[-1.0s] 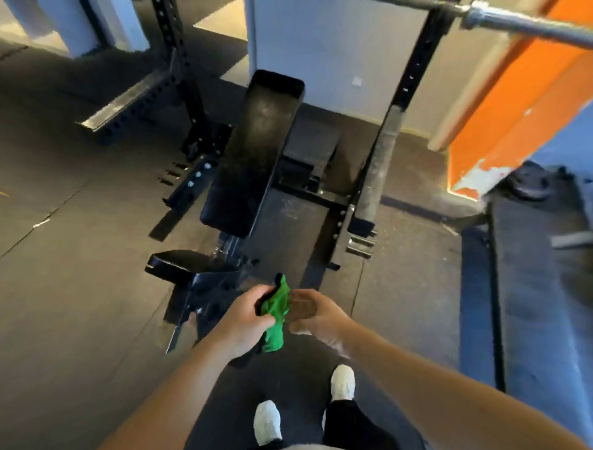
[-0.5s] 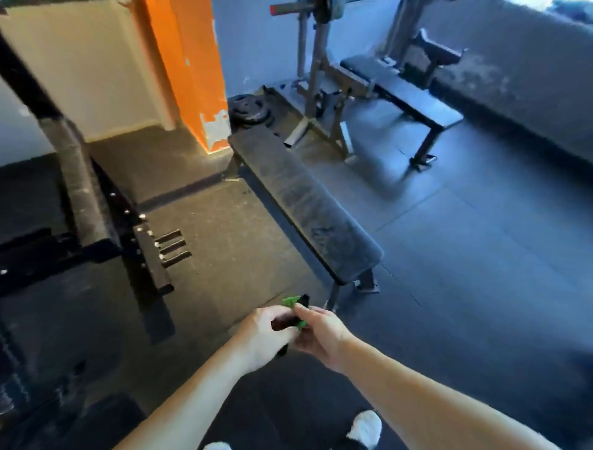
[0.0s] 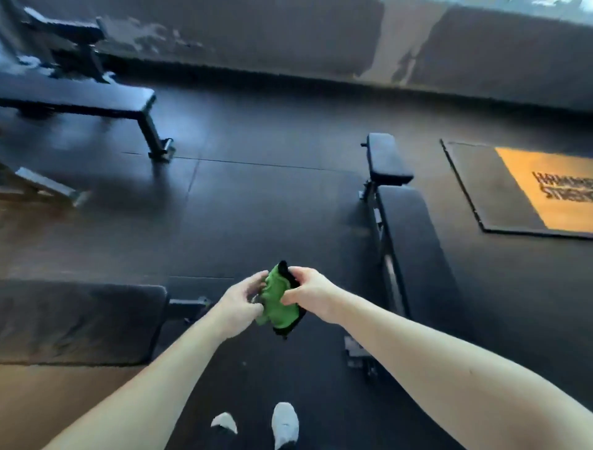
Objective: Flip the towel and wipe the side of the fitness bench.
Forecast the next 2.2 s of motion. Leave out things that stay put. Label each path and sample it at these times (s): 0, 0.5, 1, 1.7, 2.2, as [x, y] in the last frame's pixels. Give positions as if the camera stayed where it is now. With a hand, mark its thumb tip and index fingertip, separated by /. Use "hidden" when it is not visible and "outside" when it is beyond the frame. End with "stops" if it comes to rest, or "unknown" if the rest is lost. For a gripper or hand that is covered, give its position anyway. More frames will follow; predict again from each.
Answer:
green and black towel: [280, 300] [418, 328] outside outside outside
left hand: [260, 315]/[271, 278] [414, 318]/[400, 318] outside outside outside
right hand: [284, 304]/[274, 288] [437, 328]/[436, 329] outside outside outside

